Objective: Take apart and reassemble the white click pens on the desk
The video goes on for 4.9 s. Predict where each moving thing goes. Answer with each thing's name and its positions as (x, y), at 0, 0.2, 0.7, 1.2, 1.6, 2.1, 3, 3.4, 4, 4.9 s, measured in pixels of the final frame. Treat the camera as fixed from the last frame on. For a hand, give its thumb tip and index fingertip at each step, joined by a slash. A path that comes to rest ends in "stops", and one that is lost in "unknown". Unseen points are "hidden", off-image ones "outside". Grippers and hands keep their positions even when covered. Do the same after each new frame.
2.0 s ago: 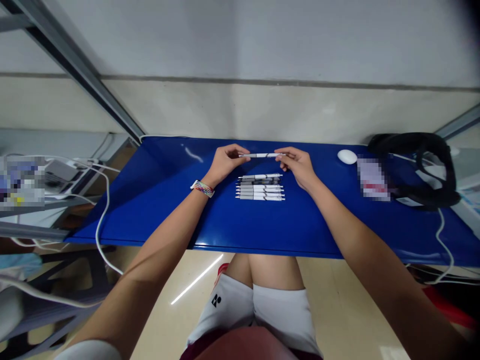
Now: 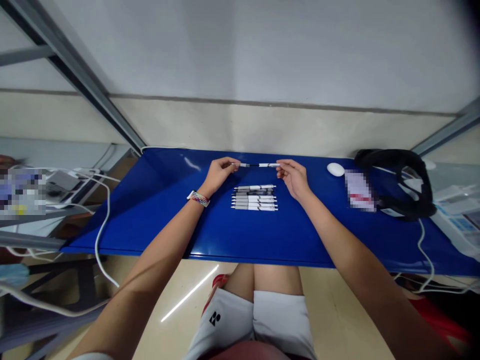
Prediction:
left hand: (240, 165)/(240, 165) (240, 165)/(240, 164) (239, 162)/(238, 167) (240, 164)/(239, 163) (239, 165)/(239, 163) (240, 164)/(240, 163) (241, 159)/(233, 181) (243, 161)/(244, 161) (247, 169)/(246, 157) (250, 170)/(249, 165)
right hand: (280, 164)/(278, 162) (280, 164)/(279, 162) (288, 162)/(286, 160) (289, 163)/(288, 160) (289, 162)/(287, 160) (289, 163)/(287, 160) (270, 170)/(270, 166) (273, 169)/(272, 164) (273, 168)/(272, 164) (280, 163)/(273, 161)

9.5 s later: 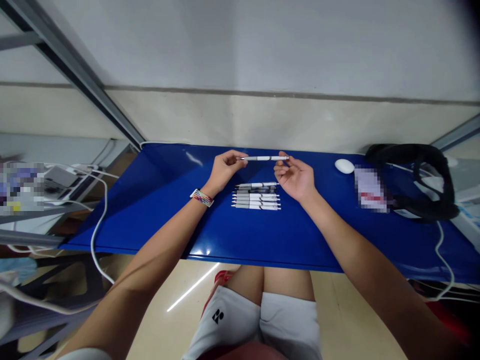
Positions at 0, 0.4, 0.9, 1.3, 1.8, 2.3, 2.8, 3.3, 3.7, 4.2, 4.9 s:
white click pen with grey grip: (264, 158) (264, 159) (264, 159) (264, 158) (265, 159) (259, 166) (260, 180) stops
left hand: (248, 163)/(248, 158) (248, 162)/(247, 157) (249, 164)/(248, 158) (248, 163)/(248, 158) (250, 164)/(248, 158) (248, 168)/(249, 165) (247, 182)/(249, 182) (249, 170)/(250, 174) (243, 170)/(249, 169) (240, 172)/(247, 179) (240, 175)/(244, 175)
right hand: (288, 157)/(283, 152) (288, 157)/(284, 154) (289, 152)/(284, 154) (286, 154)/(283, 154) (287, 151)/(285, 155) (275, 168)/(271, 167) (273, 178)/(269, 180) (274, 175)/(270, 177) (274, 175)/(268, 170) (271, 179)/(264, 177) (271, 183)/(266, 181)

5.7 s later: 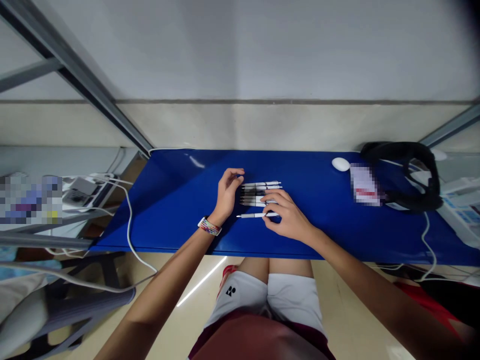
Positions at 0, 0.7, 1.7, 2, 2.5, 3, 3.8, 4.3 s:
white click pen with grey grip: (257, 215) (263, 158) (262, 162) (263, 163) (264, 164) (264, 162) (265, 157) (269, 158)
left hand: (242, 176)/(244, 176) (254, 156)/(255, 160) (255, 165)/(253, 166) (256, 164)/(252, 169) (256, 165)/(253, 162) (255, 162)/(252, 157) (245, 158)/(246, 159) (244, 154)/(243, 163)
right hand: (266, 215)/(265, 216) (277, 158)/(277, 156) (276, 160)/(278, 160) (276, 163)/(278, 161) (276, 163)/(278, 160) (278, 163)/(279, 160) (284, 158)/(284, 156) (290, 155)/(290, 154)

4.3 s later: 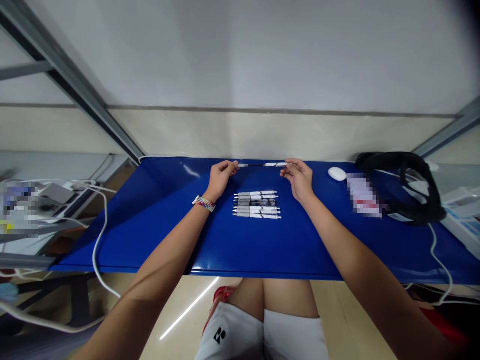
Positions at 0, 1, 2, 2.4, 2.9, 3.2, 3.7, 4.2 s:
left hand: (238, 161)/(238, 171) (236, 158)/(235, 177) (248, 167)/(243, 172) (249, 171)/(248, 164) (249, 174)/(248, 173) (249, 171)/(248, 170) (249, 170)/(247, 166) (250, 169)/(248, 165)
right hand: (286, 163)/(286, 162) (286, 163)/(287, 162) (275, 169)/(275, 168) (275, 169)/(275, 167) (274, 170)/(274, 168) (274, 169)/(274, 167) (281, 164)/(275, 162) (285, 161)/(274, 161)

